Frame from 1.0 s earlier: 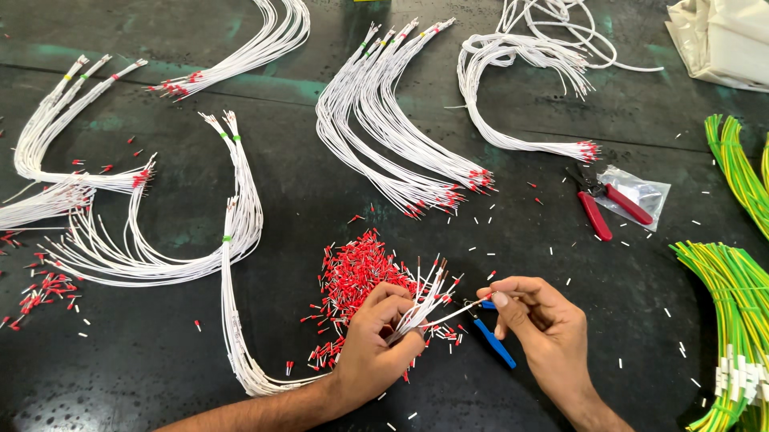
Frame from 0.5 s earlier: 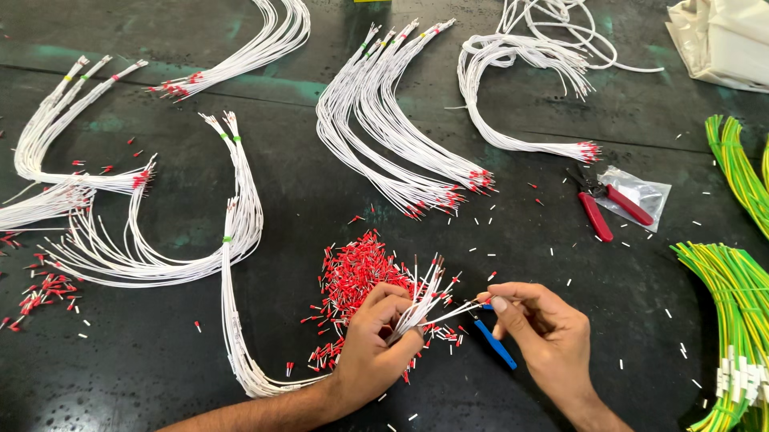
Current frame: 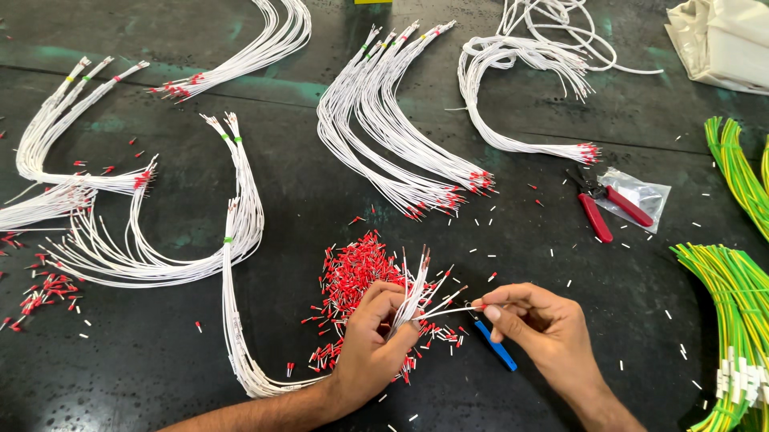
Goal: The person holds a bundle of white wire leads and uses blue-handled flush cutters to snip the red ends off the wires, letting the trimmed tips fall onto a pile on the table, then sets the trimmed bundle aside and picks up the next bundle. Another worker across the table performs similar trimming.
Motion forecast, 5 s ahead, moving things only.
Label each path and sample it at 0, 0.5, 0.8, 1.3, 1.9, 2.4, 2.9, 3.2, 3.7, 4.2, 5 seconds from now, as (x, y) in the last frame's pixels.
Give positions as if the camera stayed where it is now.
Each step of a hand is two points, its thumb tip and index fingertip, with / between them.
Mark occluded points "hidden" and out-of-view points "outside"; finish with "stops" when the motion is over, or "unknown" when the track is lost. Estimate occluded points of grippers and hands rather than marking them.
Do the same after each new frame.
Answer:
left hand: (416, 323)/(417, 318) (416, 331)/(420, 325) (412, 326)/(412, 322) (416, 335)/(414, 334) (420, 325)/(418, 322) (419, 325)/(418, 321) (421, 322)/(420, 321) (422, 326)/(418, 325) stops
right hand: (493, 311)/(486, 299) (479, 319)/(478, 313) (465, 325)/(466, 313) (425, 363)/(417, 341) (448, 332)/(443, 317) (456, 322)/(454, 309) (469, 309)/(469, 286) (494, 292)/(488, 278) (503, 294)/(494, 280) (500, 300)/(491, 285) (504, 283)/(502, 275)

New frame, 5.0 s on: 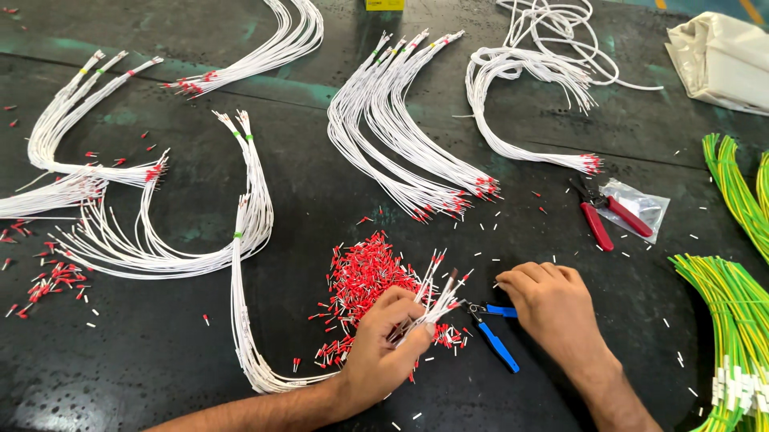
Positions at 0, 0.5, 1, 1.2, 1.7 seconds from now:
small red wire ferrule: (496, 283) (496, 285) (478, 294) (482, 298) (486, 304)
left hand: (427, 333)/(426, 330) (425, 332)/(438, 325) (433, 340)/(440, 323) (433, 343)/(439, 328) (432, 344)/(440, 329)
right hand: (506, 289)/(504, 280) (499, 295)/(504, 277) (494, 304)/(486, 290) stops

